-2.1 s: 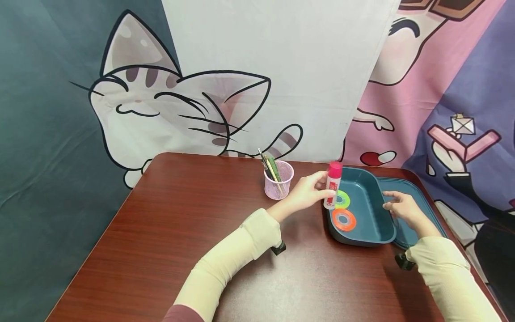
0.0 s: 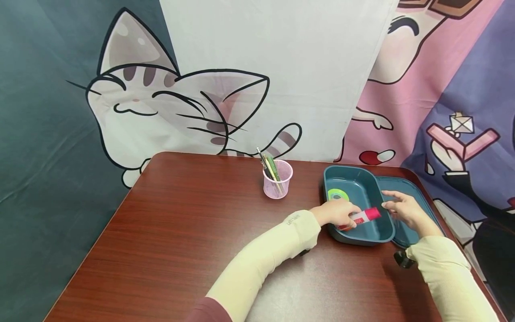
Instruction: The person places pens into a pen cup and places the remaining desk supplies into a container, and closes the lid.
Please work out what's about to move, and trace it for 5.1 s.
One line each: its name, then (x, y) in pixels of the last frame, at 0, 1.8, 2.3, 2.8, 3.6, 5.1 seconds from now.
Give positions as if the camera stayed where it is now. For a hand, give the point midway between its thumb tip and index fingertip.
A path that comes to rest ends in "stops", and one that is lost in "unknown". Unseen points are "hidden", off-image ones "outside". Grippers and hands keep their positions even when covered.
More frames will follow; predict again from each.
glue bottle with red cap: (360, 218) (360, 234) stops
left hand: (360, 224) (360, 217) (346, 204) (335, 201) (328, 197) (329, 196)
right hand: (383, 199) (394, 198) (419, 208) (440, 219) (449, 235) unknown

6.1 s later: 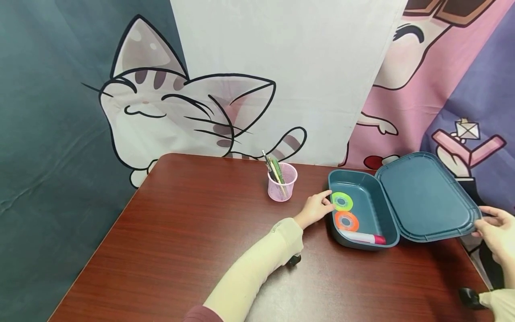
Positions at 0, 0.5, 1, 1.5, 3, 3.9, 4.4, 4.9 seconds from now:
teal container lid: (425, 197) (422, 193) (414, 193) (406, 193) (372, 182) (369, 199) (367, 203) (366, 205)
right hand: (480, 217) (474, 205) (461, 200) (443, 198) (379, 205) (355, 220) (348, 225) (345, 228)

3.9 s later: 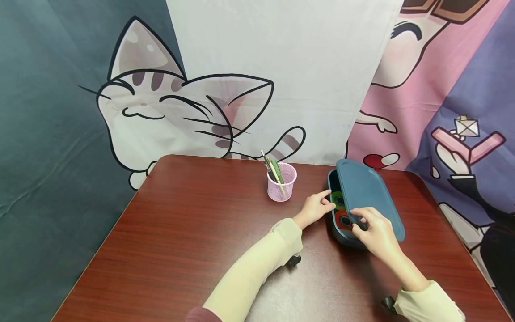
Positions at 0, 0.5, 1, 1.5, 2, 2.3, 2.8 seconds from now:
right hand: (354, 220) (348, 224) (345, 228) (343, 229) (371, 211) (386, 206) (387, 205)

